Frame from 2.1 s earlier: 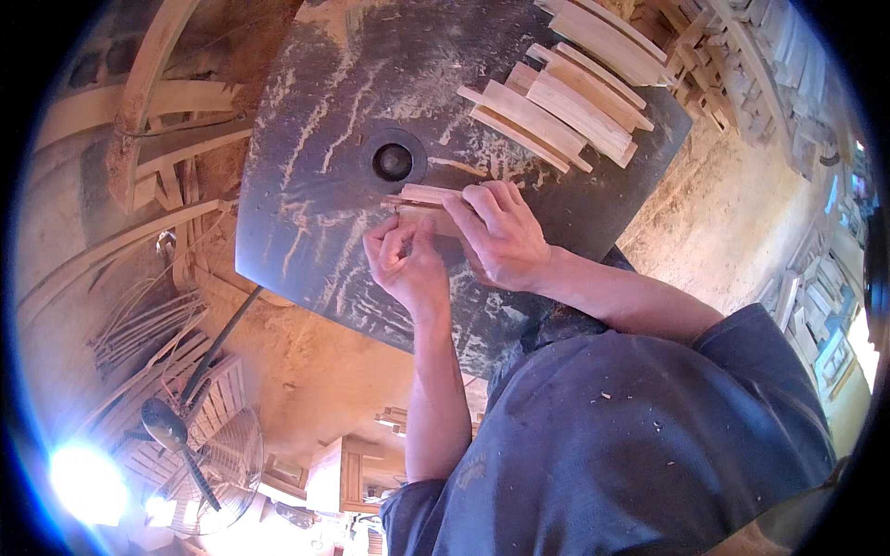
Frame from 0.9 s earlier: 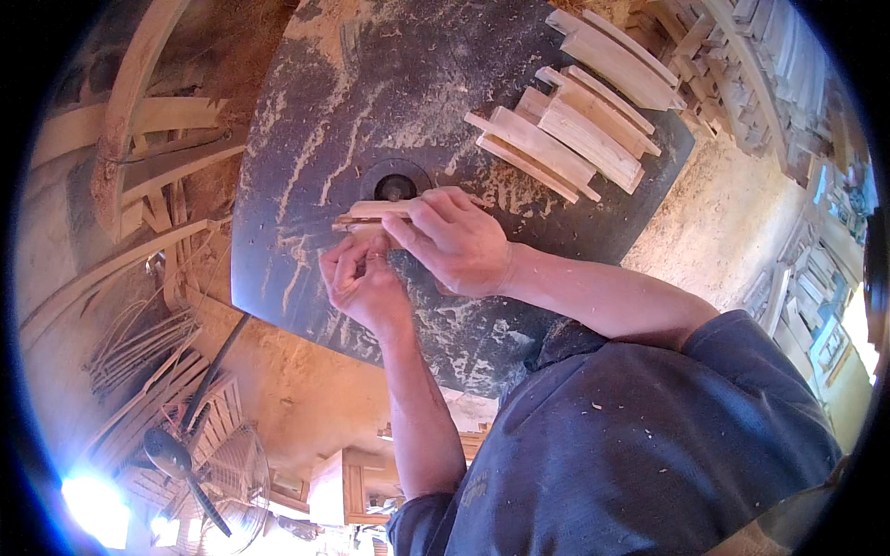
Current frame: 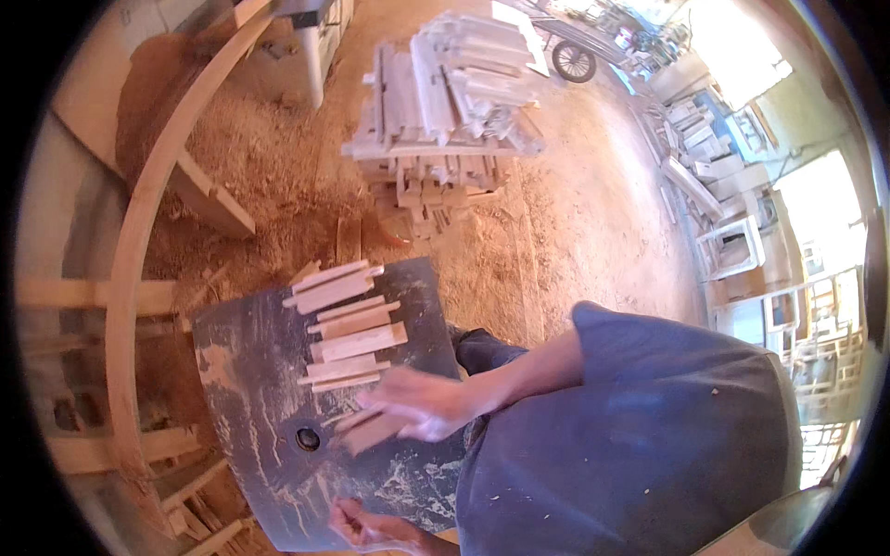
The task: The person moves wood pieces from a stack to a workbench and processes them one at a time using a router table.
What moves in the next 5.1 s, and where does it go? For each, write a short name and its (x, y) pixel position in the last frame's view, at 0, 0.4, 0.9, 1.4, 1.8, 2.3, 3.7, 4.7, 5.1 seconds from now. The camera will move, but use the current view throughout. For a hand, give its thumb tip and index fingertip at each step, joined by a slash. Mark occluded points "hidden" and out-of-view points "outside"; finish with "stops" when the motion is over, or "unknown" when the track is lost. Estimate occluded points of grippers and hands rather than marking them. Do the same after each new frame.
short wooden piece with tenons: (370, 427) (557, 196) (516, 115) (494, 120) (497, 122) hidden hidden hidden hidden
short wooden piece with tenons: (357, 343) (357, 343) (357, 343) (357, 343) (357, 343) (357, 343) (370, 446) (347, 441) (340, 440)
left hand: (346, 508)/(339, 512) (402, 464)/(390, 465) (442, 389)/(436, 387) (457, 364)/(455, 365) (458, 381)/(456, 382) (486, 425)/(486, 425) (380, 460)/(362, 467) (345, 453)/(343, 460) (341, 455)/(339, 461)
right hand: (404, 428)/(363, 391) (556, 210)/(577, 181) (513, 124)/(529, 109) (500, 121)/(492, 132) (529, 169)/(521, 168) (439, 297)/(427, 285) (401, 443)/(362, 445) (366, 448)/(333, 436) (363, 449)/(330, 436)

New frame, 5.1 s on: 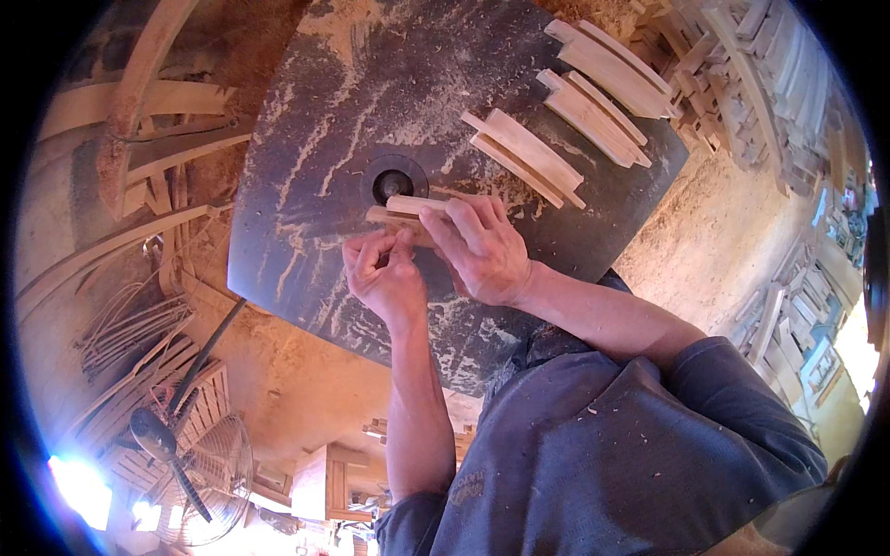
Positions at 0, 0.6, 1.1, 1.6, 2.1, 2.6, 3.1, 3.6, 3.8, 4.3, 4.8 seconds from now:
short wooden piece with tenons: (426, 220) (396, 217) (343, 223) (355, 280) (454, 252) (437, 235) (429, 226) (424, 223) (424, 222) (394, 216) (313, 221)
left hand: (408, 236)/(401, 242) (379, 233)/(377, 241) (330, 244)/(328, 247) (364, 296)/(336, 287) (463, 291)/(462, 279) (423, 247)/(418, 254) (414, 239)/(407, 240) (412, 236)/(404, 236) (411, 235)/(404, 235) (377, 232)/(375, 234) (301, 242)/(299, 238)
right hand: (448, 254)/(428, 211) (420, 250)/(390, 213) (358, 253)/(328, 223) (412, 301)/(383, 257) (508, 279)/(500, 240) (465, 266)/(451, 219) (450, 255)/(441, 209) (447, 257)/(438, 207) (446, 257)/(434, 208) (416, 249)/(390, 212) (332, 245)/(305, 219)

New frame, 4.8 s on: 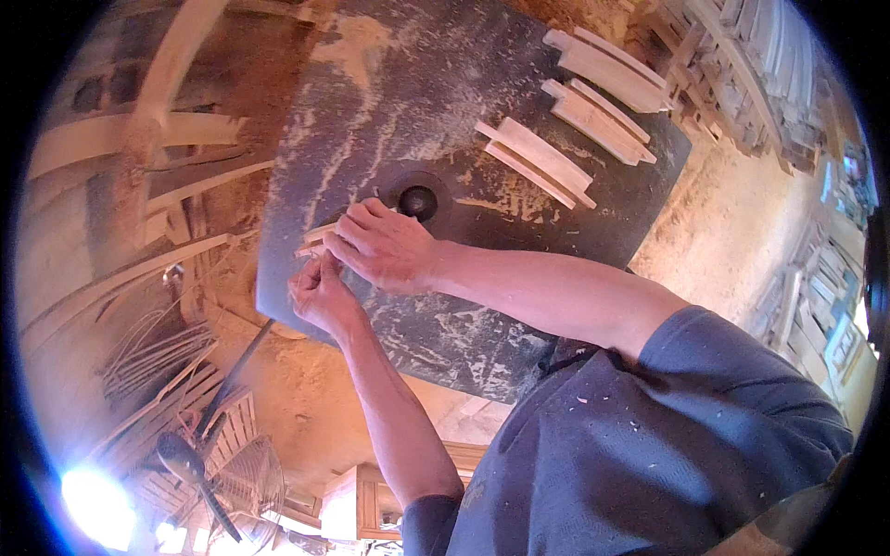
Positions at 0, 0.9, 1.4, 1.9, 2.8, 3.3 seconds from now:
short wooden piece with tenons: (341, 239) (594, 273) (782, 210) (778, 124) hidden hidden
left hand: (329, 260)/(327, 256) (573, 299)/(562, 234) (728, 264)/(699, 214) (717, 255)/(696, 210) (676, 297)/(651, 264) (612, 321)/(585, 296)
right hand: (361, 260)/(334, 236) (611, 322)/(617, 253) (777, 221)/(775, 208) (780, 136)/(772, 138) (775, 191)/(773, 186) (573, 212)/(572, 153)

